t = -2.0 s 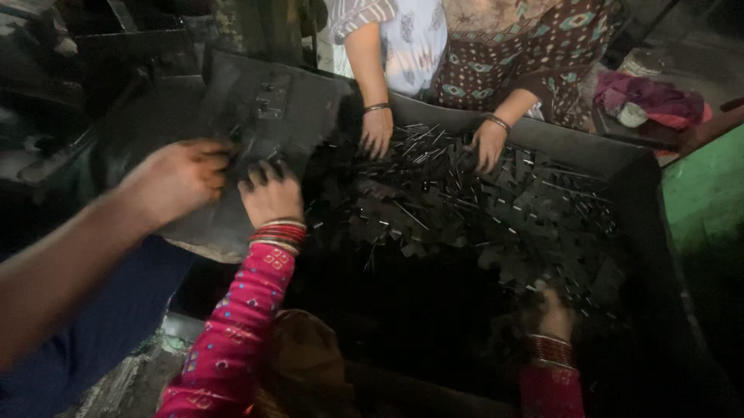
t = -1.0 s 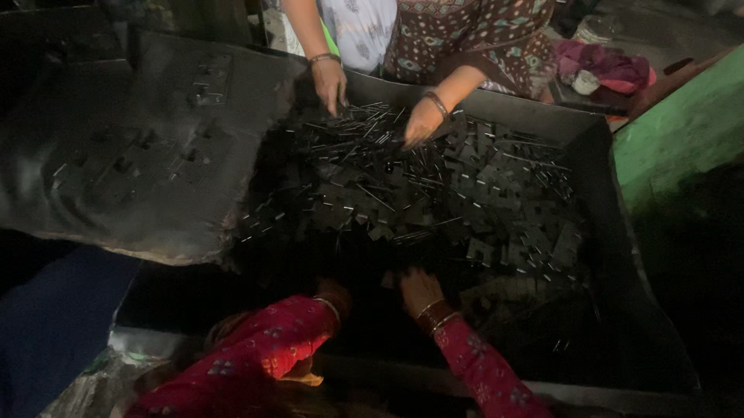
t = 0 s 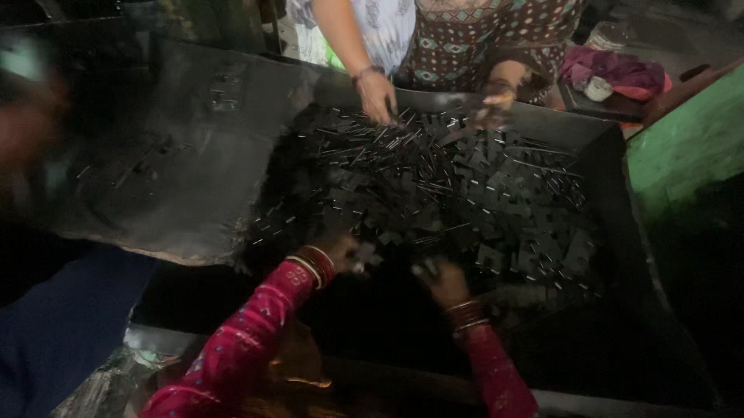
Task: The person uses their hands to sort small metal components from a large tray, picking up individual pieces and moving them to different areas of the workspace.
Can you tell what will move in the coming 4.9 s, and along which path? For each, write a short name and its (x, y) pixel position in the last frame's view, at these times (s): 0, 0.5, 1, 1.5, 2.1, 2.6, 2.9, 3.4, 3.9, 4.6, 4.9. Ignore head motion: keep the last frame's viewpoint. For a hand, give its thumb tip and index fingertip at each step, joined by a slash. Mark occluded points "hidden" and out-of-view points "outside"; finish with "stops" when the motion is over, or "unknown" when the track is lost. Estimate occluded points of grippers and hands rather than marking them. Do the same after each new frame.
notched metal hinge leaf: (363, 255) (368, 217) (390, 251) (187, 143) (195, 151) hidden hidden hidden hidden hidden hidden
notched metal hinge leaf: (425, 269) (450, 268) (404, 258) (196, 148) (207, 157) hidden hidden hidden hidden hidden hidden
notched metal hinge leaf: hidden hidden hidden hidden hidden (385, 266) (377, 221) (375, 233) (398, 243) (175, 146) (168, 170)
notched metal hinge leaf: hidden hidden hidden hidden (506, 266) (509, 245) (490, 254) (465, 266) (445, 276) (271, 204) (185, 168)
left hand: (357, 275)/(354, 264) (371, 217)/(375, 206) (389, 269)/(390, 253) (206, 157)/(195, 126) (355, 281)/(349, 284) (382, 258)/(385, 238) (364, 231)/(365, 211) (371, 233)/(366, 217) (409, 262)/(404, 245) (216, 150)/(193, 128) (317, 236)/(310, 239)
right hand: (414, 275)/(421, 266) (456, 260)/(442, 261) (426, 266)/(408, 267) (453, 248)/(466, 235) (516, 253)/(512, 259) (521, 245)/(510, 231) (437, 264)/(435, 257) (426, 268)/(422, 251) (451, 251)/(435, 250) (435, 251)/(447, 238) (475, 240)/(492, 243)

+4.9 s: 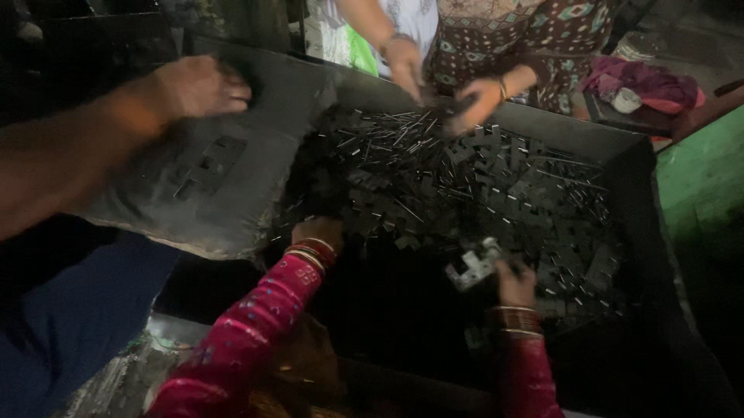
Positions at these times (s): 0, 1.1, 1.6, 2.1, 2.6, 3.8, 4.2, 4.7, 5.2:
notched metal hinge leaf: hidden (376, 218) (423, 243) (242, 131) (210, 158) (210, 158) hidden hidden hidden
notched metal hinge leaf: (474, 266) (450, 272) (453, 260) (247, 135) (223, 160) (223, 160) hidden hidden hidden
notched metal hinge leaf: hidden hidden hidden hidden hidden (394, 224) (419, 277) (211, 151) (202, 168)
notched metal hinge leaf: hidden hidden hidden hidden hidden (523, 291) (435, 282) (218, 154) (217, 172)
left hand: (340, 239)/(333, 241) (359, 213)/(352, 199) (412, 268)/(421, 241) (242, 177)/(224, 143) (379, 249)/(356, 244) (392, 221)/(385, 204) (420, 308)/(416, 305) (207, 177)/(191, 145) (318, 186)/(325, 177)
right hand: (499, 251)/(516, 255) (436, 282)/(442, 279) (466, 259)/(445, 256) (485, 263)/(508, 274) (498, 257)/(520, 257) (526, 266)/(520, 265) (449, 274)/(441, 266) (502, 316)/(502, 296) (523, 292)/(529, 279)

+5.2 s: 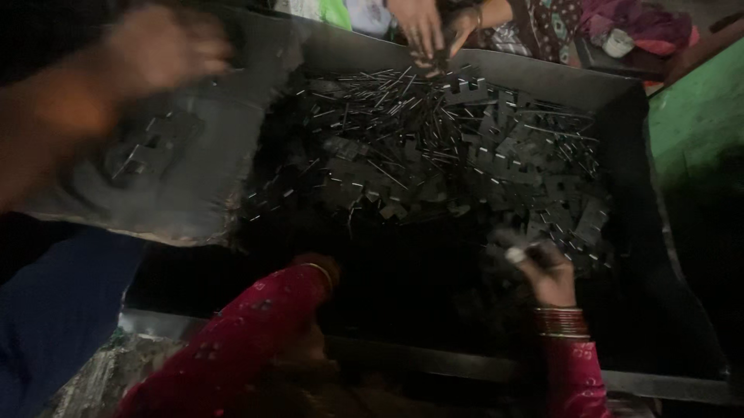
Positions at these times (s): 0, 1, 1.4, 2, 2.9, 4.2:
notched metal hinge leaf: hidden (366, 233) (372, 249) (374, 230) (367, 188) (144, 160)
notched metal hinge leaf: hidden hidden (597, 254) (485, 243) hidden hidden
left hand: (287, 158)/(294, 148) (361, 213)/(352, 199) (371, 265)/(368, 242) (379, 228)/(380, 213) (355, 208)/(355, 187) (355, 267)/(349, 269)
right hand: (507, 257)/(513, 244) (453, 270)/(455, 267) (592, 249)/(589, 238) (483, 248)/(483, 244) (434, 293)/(453, 289) (466, 253)/(470, 253)

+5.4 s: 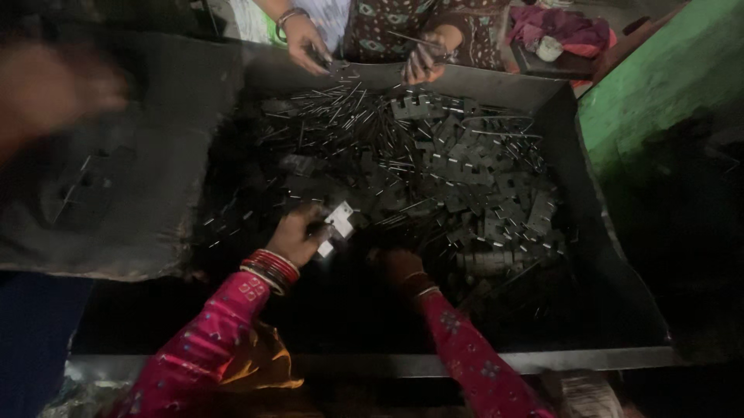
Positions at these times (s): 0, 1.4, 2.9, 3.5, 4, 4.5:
notched metal hinge leaf: (335, 228) (357, 243) (104, 173) (104, 173) (104, 173) hidden
notched metal hinge leaf: hidden hidden hidden (303, 223) (341, 234) (356, 255)
notched metal hinge leaf: hidden hidden hidden (448, 230) (442, 243) (402, 249)
left hand: (329, 228)/(328, 208) (342, 261)/(355, 230) (305, 227)/(301, 233) (311, 227)/(310, 214) (325, 219)/(325, 207) (368, 243)/(359, 232)
right hand: (372, 260)/(384, 265) (435, 291)/(433, 290) (378, 269)/(391, 261) (440, 227)/(439, 227) (430, 240)/(440, 247) (402, 242)/(397, 254)

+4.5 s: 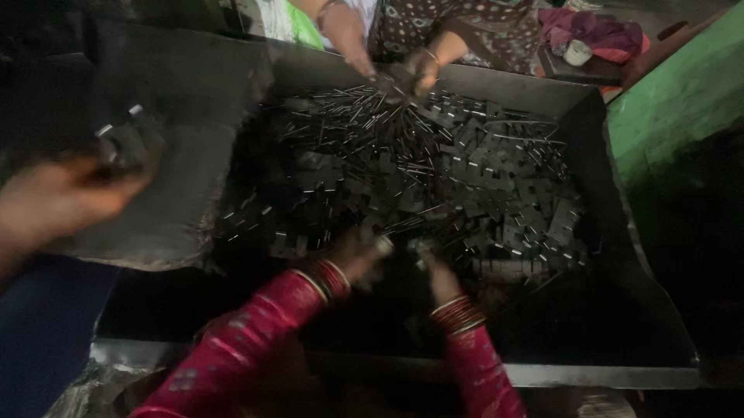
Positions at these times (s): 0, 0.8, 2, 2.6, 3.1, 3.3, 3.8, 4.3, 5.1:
notched metal hinge leaf: (372, 258) (122, 182) hidden hidden hidden hidden hidden hidden hidden
notched metal hinge leaf: hidden hidden (364, 234) (373, 225) (396, 266) (391, 247) (336, 190) (156, 159) (143, 173)
notched metal hinge leaf: hidden hidden (481, 271) (506, 273) (411, 270) (399, 246) (338, 191) (156, 157) hidden
left hand: (385, 247)/(376, 235) (204, 156)/(164, 124) (365, 215)/(374, 222) (362, 231)/(368, 218) (395, 279)/(396, 263) (379, 262)/(384, 243) (318, 216)/(325, 198) (142, 184)/(143, 168) (323, 267)/(319, 271)
right hand: (419, 247)/(413, 258) (409, 328)/(410, 310) (491, 266)/(476, 264) (490, 282)/(487, 271) (422, 290)/(418, 283) (468, 266)/(485, 268) (490, 259)/(494, 264) (480, 260)/(495, 261) (545, 256)/(533, 250)

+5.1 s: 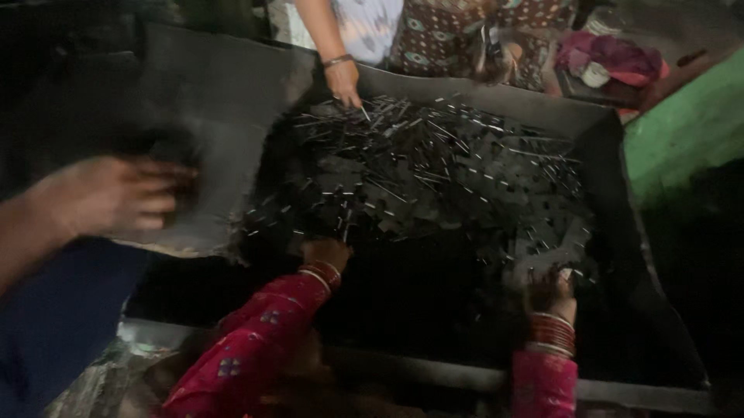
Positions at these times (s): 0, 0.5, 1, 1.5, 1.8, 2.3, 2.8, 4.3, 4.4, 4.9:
notched metal hinge leaf: hidden (359, 228) (379, 217) (399, 260) (272, 126) (153, 151) hidden hidden hidden hidden
notched metal hinge leaf: (544, 269) (429, 281) (524, 259) (412, 262) (281, 123) (163, 154) hidden hidden hidden hidden
notched metal hinge leaf: hidden hidden hidden hidden hidden (498, 273) (483, 274) (268, 147) (200, 141) (175, 161)
left hand: (334, 261)/(330, 265) (368, 249)/(365, 241) (371, 217)/(372, 210) (404, 278)/(406, 268) (262, 167)/(252, 144) (320, 206)/(306, 209) (326, 243)/(324, 239) (256, 179)/(255, 161) (203, 158)/(201, 127) (340, 242)/(337, 243)
right hand: (556, 267)/(544, 262) (425, 294)/(426, 276) (511, 250)/(509, 248) (430, 273)/(422, 264) (490, 265)/(513, 271) (486, 277)/(503, 264) (483, 269)/(479, 261) (456, 269)/(463, 262) (463, 263)/(466, 264) (496, 257)/(488, 250)

